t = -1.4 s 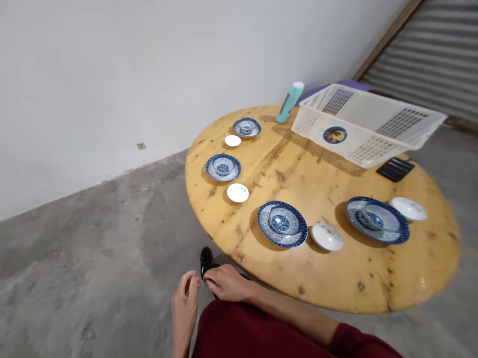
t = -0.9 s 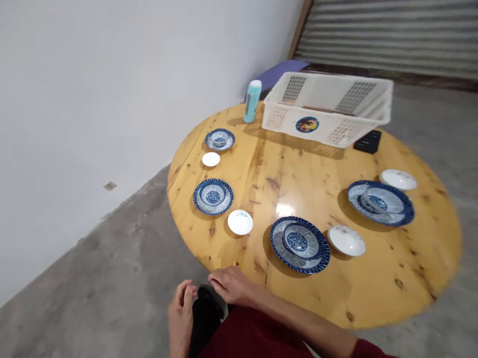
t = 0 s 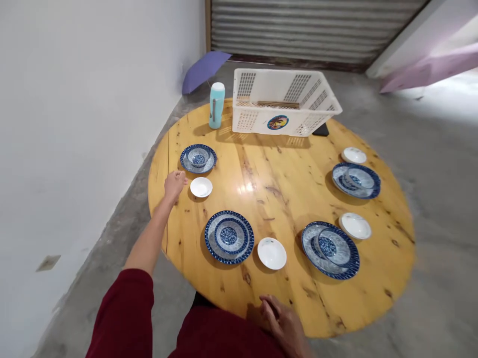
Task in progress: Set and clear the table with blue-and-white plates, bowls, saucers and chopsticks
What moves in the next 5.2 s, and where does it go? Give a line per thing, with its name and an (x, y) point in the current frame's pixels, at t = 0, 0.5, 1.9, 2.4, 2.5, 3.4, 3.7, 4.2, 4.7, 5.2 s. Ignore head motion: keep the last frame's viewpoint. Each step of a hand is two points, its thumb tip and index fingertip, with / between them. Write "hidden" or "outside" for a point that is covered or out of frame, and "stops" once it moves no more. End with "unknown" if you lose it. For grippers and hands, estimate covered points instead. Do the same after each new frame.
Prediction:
blue-and-white bowl: (198, 157) (199, 157) (232, 231) (229, 227) (230, 227) outside outside (360, 255) (332, 235) (326, 233)
left hand: (184, 173)/(186, 178) (192, 156)/(193, 162) (221, 223)/(221, 214) (225, 221)/(223, 223) (225, 223)/(223, 225) outside outside (373, 260)/(354, 251) (345, 241)/(330, 231) (340, 240)/(323, 226)
right hand: (264, 302)/(257, 300) (265, 296)/(259, 298) (248, 233)/(252, 227) (242, 230)/(245, 230) (245, 233)/(244, 230) outside outside (418, 276)/(402, 273) (380, 242)/(371, 235) (368, 238)/(359, 226)

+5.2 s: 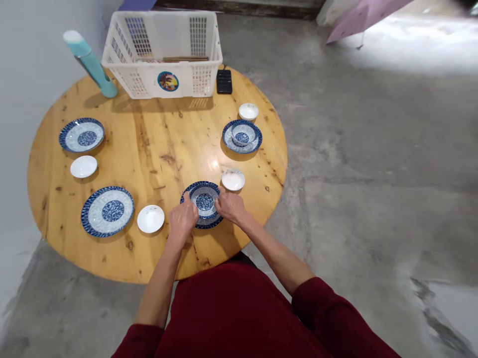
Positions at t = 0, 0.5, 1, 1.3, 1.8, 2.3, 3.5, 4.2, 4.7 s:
blue-and-white bowl: (205, 200) (202, 201) (208, 207) (243, 223) (349, 248) (336, 201) (247, 124) (245, 129) (243, 130)
left hand: (191, 205)/(186, 195) (195, 199)/(193, 195) (200, 204)/(199, 196) (235, 221)/(235, 210) (340, 245)/(334, 233) (330, 194)/(319, 192) (244, 129)/(242, 134) (242, 133)/(229, 133) (241, 125)/(235, 134)
right hand: (217, 199)/(219, 189) (210, 195)/(213, 195) (220, 210)/(215, 205) (257, 227)/(249, 222) (362, 251)/(345, 245) (345, 198)/(331, 198) (255, 116)/(248, 120) (252, 122)/(240, 120) (245, 125)/(237, 126)

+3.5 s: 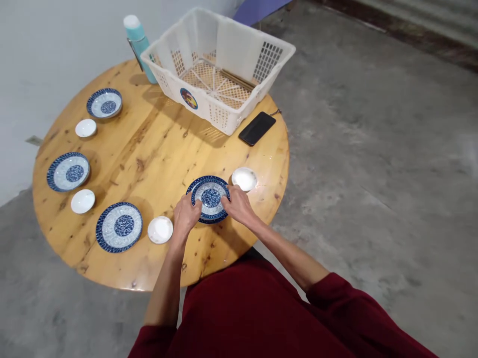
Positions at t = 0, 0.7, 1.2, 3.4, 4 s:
blue-and-white bowl: (211, 197) (209, 197) (206, 196) (298, 234) (398, 189)
left hand: (197, 201)/(198, 201) (197, 201)/(192, 188) (201, 193)/(200, 193) (294, 229)/(275, 213) (393, 191)/(360, 178)
right hand: (224, 196)/(223, 191) (222, 197)/(220, 184) (209, 195)/(210, 188) (313, 241)/(291, 212) (405, 194)/(361, 179)

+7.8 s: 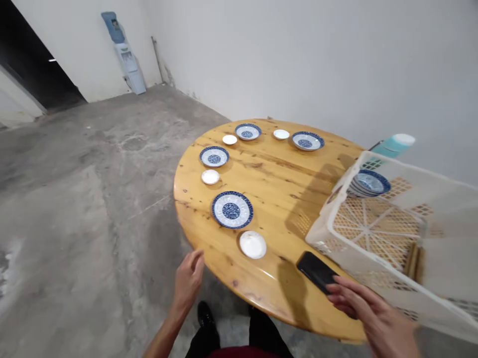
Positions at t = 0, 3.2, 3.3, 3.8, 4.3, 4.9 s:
right hand: (339, 286)/(333, 281) (191, 106)/(193, 107) (194, 104)/(195, 105) (224, 102)/(225, 103) (230, 107)/(233, 108) (240, 109)/(240, 115)

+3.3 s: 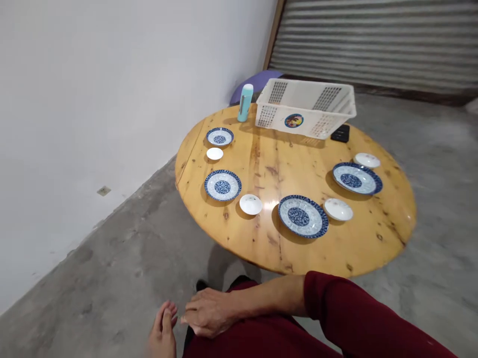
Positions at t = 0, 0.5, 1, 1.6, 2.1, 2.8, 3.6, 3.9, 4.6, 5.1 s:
blue-and-white plate: (220, 137) (220, 137) (220, 137) (220, 137) (222, 131) (223, 179) (224, 187) (226, 186) (216, 192) (218, 219)
left hand: (168, 308)/(170, 304) (168, 224)/(171, 225) (183, 171)/(185, 176) (206, 134)/(205, 138) (210, 131)/(211, 131) (212, 162)/(208, 167) (215, 169)/(208, 172) (217, 168)/(210, 169) (216, 171)/(217, 177) (218, 196)/(218, 201)
right hand: (193, 332)/(188, 325) (201, 224)/(195, 223) (214, 207)/(210, 205) (212, 193)/(215, 196) (211, 190)/(214, 192) (227, 180)/(226, 185) (229, 193)/(240, 195) (230, 193)/(238, 196) (217, 199)/(217, 199) (220, 233)/(218, 234)

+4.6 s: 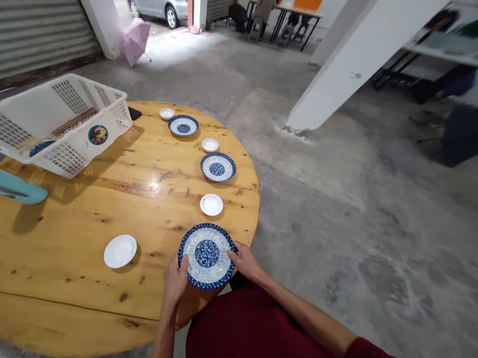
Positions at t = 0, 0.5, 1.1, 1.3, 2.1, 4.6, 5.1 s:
blue-and-white plate: (207, 256) (250, 250) (314, 216) (296, 198) (231, 164) (244, 165) (266, 119)
left hand: (186, 255)/(188, 255) (232, 248)/(232, 249) (297, 215)/(297, 220) (282, 198)/(281, 202) (223, 174)/(223, 176) (240, 159)/(240, 167) (261, 114)/(260, 122)
right hand: (228, 252)/(225, 252) (273, 245)/(271, 248) (332, 210)/(333, 216) (312, 189)/(312, 195) (239, 151)/(242, 153) (245, 152)/(243, 155) (269, 107)/(267, 114)

